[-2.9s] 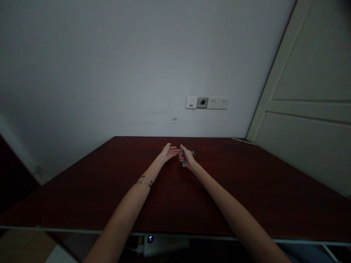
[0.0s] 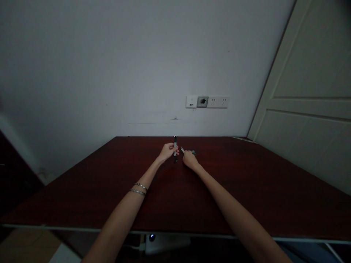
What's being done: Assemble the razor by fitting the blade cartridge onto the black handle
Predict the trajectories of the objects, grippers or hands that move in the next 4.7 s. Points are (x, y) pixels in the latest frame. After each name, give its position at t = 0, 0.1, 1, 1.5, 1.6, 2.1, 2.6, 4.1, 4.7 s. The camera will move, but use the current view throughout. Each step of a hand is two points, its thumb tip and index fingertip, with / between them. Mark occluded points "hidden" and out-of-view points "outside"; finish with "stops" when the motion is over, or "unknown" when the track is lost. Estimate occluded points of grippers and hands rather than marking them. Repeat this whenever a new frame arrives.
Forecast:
white toothbrush: (185, 153) (186, 152) (192, 141) (192, 140) (189, 141) (193, 140) (196, 139) (187, 149) (183, 149)
right hand: (185, 156)/(184, 154) (187, 154)/(185, 152) (197, 146)/(193, 142) (197, 146)/(193, 141) (196, 146)/(191, 142) (198, 146)/(194, 141) (199, 144)/(195, 140) (185, 150)/(184, 153) (181, 151)/(182, 154)

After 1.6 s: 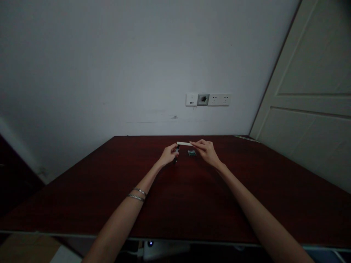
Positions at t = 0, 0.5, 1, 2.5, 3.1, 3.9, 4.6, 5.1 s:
white toothbrush: (190, 145) (194, 144) (198, 142) (188, 155) (183, 156) (192, 141) (190, 145) (193, 145)
right hand: (197, 147)/(192, 142) (199, 146)/(194, 142) (200, 145)/(196, 141) (186, 152)/(185, 154) (182, 152)/(182, 156) (191, 142)/(188, 144) (191, 145)/(192, 149) (195, 144)/(195, 150)

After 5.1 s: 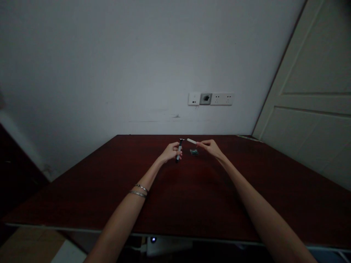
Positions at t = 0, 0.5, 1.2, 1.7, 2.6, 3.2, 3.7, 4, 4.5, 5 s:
white toothbrush: (196, 143) (196, 146) (198, 144) (191, 143) (186, 152) (194, 161) (196, 163) (199, 167) stops
left hand: (182, 153)/(182, 150) (180, 150)/(182, 148) (180, 150)/(181, 147) (180, 150)/(181, 146) (183, 150)/(182, 145) (181, 145)/(179, 142) (185, 147)/(184, 144) (185, 147)/(184, 144) stops
right hand: (197, 143)/(197, 148) (195, 146)/(197, 152) (199, 145)/(200, 150) (192, 143)/(189, 146) (185, 150)/(183, 154) (196, 163)/(193, 162) (194, 162)/(195, 162) (197, 149)/(195, 149) (195, 151)/(193, 152) (192, 146)/(191, 147)

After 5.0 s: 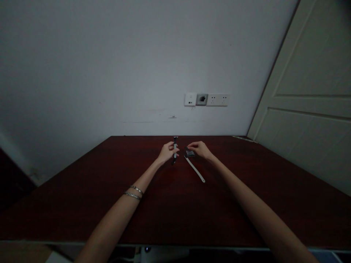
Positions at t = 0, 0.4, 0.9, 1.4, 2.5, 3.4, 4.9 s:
razor blade cartridge with green strip: (189, 150) (182, 151) (179, 151) (179, 150) (184, 144) stops
left hand: (179, 150)/(178, 147) (179, 150)/(178, 147) (178, 150)/(176, 147) (177, 149)/(175, 146) (184, 162)/(181, 157) (184, 159)/(183, 156) (186, 157)/(185, 159)
right hand: (188, 148)/(187, 148) (184, 151)/(182, 151) (182, 152)/(179, 151) (183, 153)/(180, 151) (188, 144)/(187, 146) stops

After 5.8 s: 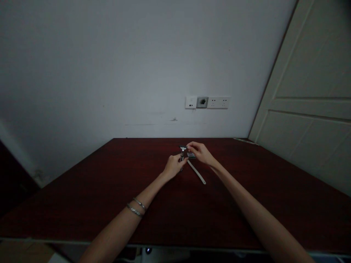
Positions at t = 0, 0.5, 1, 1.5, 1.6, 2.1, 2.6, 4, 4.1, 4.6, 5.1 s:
razor blade cartridge with green strip: (184, 147) (184, 146) (184, 144) (184, 145) (183, 145) (183, 145) (183, 145) (184, 146) (183, 146) (173, 142) (175, 142)
left hand: (188, 158)/(186, 162) (187, 158)/(186, 158) (186, 158)/(185, 159) (187, 158)/(185, 159) (187, 158)/(185, 158) (187, 158)/(185, 158) (187, 158)/(185, 160) (187, 159)/(185, 161) (186, 158)/(185, 161) (181, 149)/(181, 149) (182, 150)/(181, 152)
right hand: (189, 148)/(187, 150) (188, 148)/(186, 149) (189, 146)/(186, 146) (188, 145)/(186, 145) (188, 145)/(186, 145) (188, 145)/(185, 145) (187, 146)/(185, 145) (188, 148)/(185, 148) (188, 147)/(184, 147) (187, 147)/(186, 152) (178, 160)/(181, 165)

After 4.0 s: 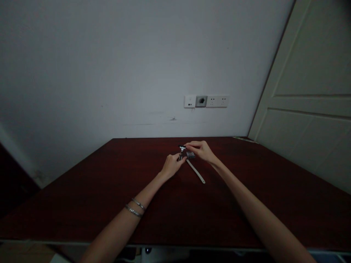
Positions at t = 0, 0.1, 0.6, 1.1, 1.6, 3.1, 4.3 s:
black and silver razor handle: (181, 153) (181, 153) (176, 153) (176, 153) (172, 155) (179, 167) (180, 169)
razor blade cartridge: hidden hidden hidden hidden hidden (172, 158) (189, 153)
razor blade cartridge with green strip: (183, 145) (182, 145) (172, 141) (174, 141) (172, 139) (176, 158) hidden
left hand: (186, 158)/(184, 161) (185, 157)/(184, 160) (180, 149)/(180, 148) (181, 149)/(180, 151) (175, 148)/(175, 150) (170, 159)/(171, 162) (187, 154)/(187, 148)
right hand: (187, 147)/(184, 147) (187, 147)/(183, 146) (186, 146)/(185, 151) (177, 159)/(180, 164) (177, 158)/(180, 162) (178, 168)/(184, 173) (194, 151)/(193, 152)

